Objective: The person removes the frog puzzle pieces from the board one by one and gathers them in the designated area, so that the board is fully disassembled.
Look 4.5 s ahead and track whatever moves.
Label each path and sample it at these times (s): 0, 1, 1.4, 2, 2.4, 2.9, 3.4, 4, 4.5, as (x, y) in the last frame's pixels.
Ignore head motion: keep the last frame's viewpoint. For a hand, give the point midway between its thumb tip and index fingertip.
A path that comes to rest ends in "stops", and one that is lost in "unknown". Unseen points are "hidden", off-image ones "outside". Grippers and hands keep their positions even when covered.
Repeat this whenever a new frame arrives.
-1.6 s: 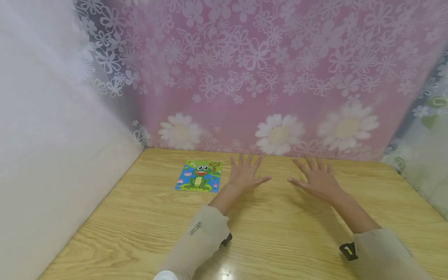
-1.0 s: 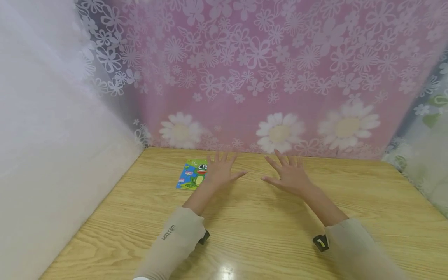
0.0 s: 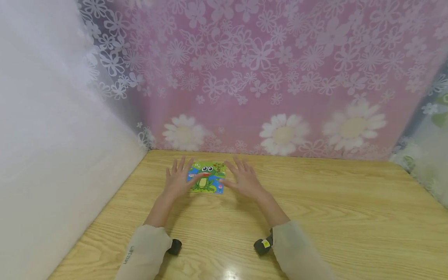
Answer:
frog puzzle board: (204, 177) (204, 177) (205, 178) (210, 182) (214, 184) (220, 189) (228, 193) (237, 197) (242, 200)
green and blue corner puzzle piece: (196, 168) (194, 167) (194, 168) (200, 171) (203, 174) (207, 177) (215, 180) (223, 183) (228, 187)
frog eyes puzzle piece: (207, 168) (207, 167) (207, 169) (213, 172) (216, 174) (222, 178) (229, 181) (238, 185) (243, 188)
apple tree corner puzzle piece: (219, 169) (219, 168) (220, 168) (225, 171) (229, 174) (235, 178) (242, 182) (251, 185) (257, 188)
left hand: (203, 165) (198, 181) (199, 182) (205, 186) (209, 189) (214, 194) (221, 197) (230, 202) unknown

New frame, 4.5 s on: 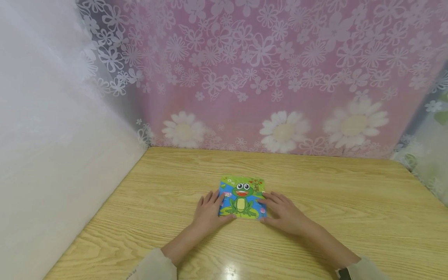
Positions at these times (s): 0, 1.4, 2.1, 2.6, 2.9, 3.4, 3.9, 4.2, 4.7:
frog puzzle board: (242, 198) (253, 204) stops
green and blue corner puzzle piece: (227, 184) (238, 189) stops
frog eyes puzzle piece: (243, 186) (254, 191) stops
apple tree corner puzzle piece: (257, 186) (269, 192) hidden hidden hidden hidden hidden hidden hidden
right hand: (263, 208) (275, 217) (252, 194) (244, 187) stops

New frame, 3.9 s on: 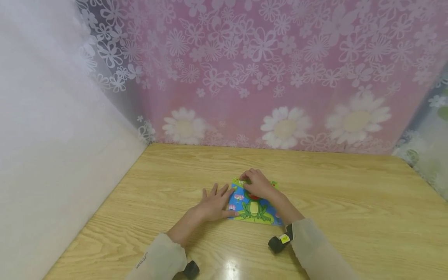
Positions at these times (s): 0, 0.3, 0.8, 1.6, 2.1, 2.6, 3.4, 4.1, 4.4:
green and blue corner puzzle piece: (239, 185) (239, 185) (240, 185) (240, 185) (251, 183) (270, 185) (288, 189) (292, 189) (292, 189)
right hand: (246, 183) (247, 183) (246, 185) (246, 184) (256, 182) (276, 183) (294, 186) (297, 188) (297, 188)

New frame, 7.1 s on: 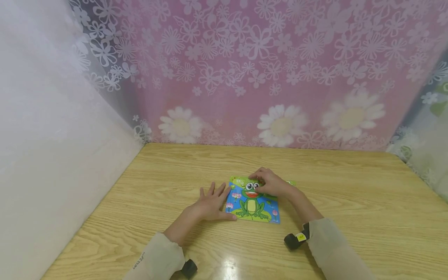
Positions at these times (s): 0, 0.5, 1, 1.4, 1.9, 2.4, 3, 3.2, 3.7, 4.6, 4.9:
frog eyes puzzle piece: (252, 185) (252, 185) (253, 185) (252, 185) (262, 181) (283, 181) (301, 182) (307, 183) (311, 186) stops
right hand: (256, 184) (256, 185) (256, 184) (256, 184) (266, 181) (287, 179) (305, 180) (310, 181) (315, 185) stops

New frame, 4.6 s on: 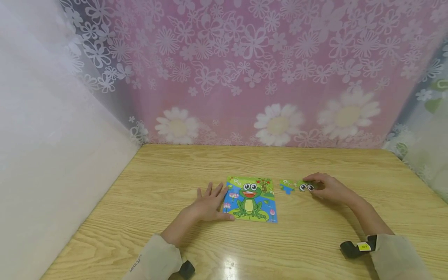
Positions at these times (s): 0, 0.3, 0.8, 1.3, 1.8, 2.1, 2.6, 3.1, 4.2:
right hand: (310, 186) (310, 186) (303, 184) (277, 183) (265, 186) stops

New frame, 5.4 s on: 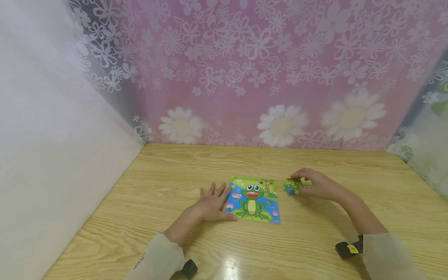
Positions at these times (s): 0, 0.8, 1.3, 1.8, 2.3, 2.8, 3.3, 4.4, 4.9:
apple tree corner puzzle piece: (294, 185) (324, 186) (329, 190) stops
right hand: (298, 183) (327, 184) (334, 187) (334, 189) (332, 189) (333, 187) (314, 183) (251, 186) (243, 190)

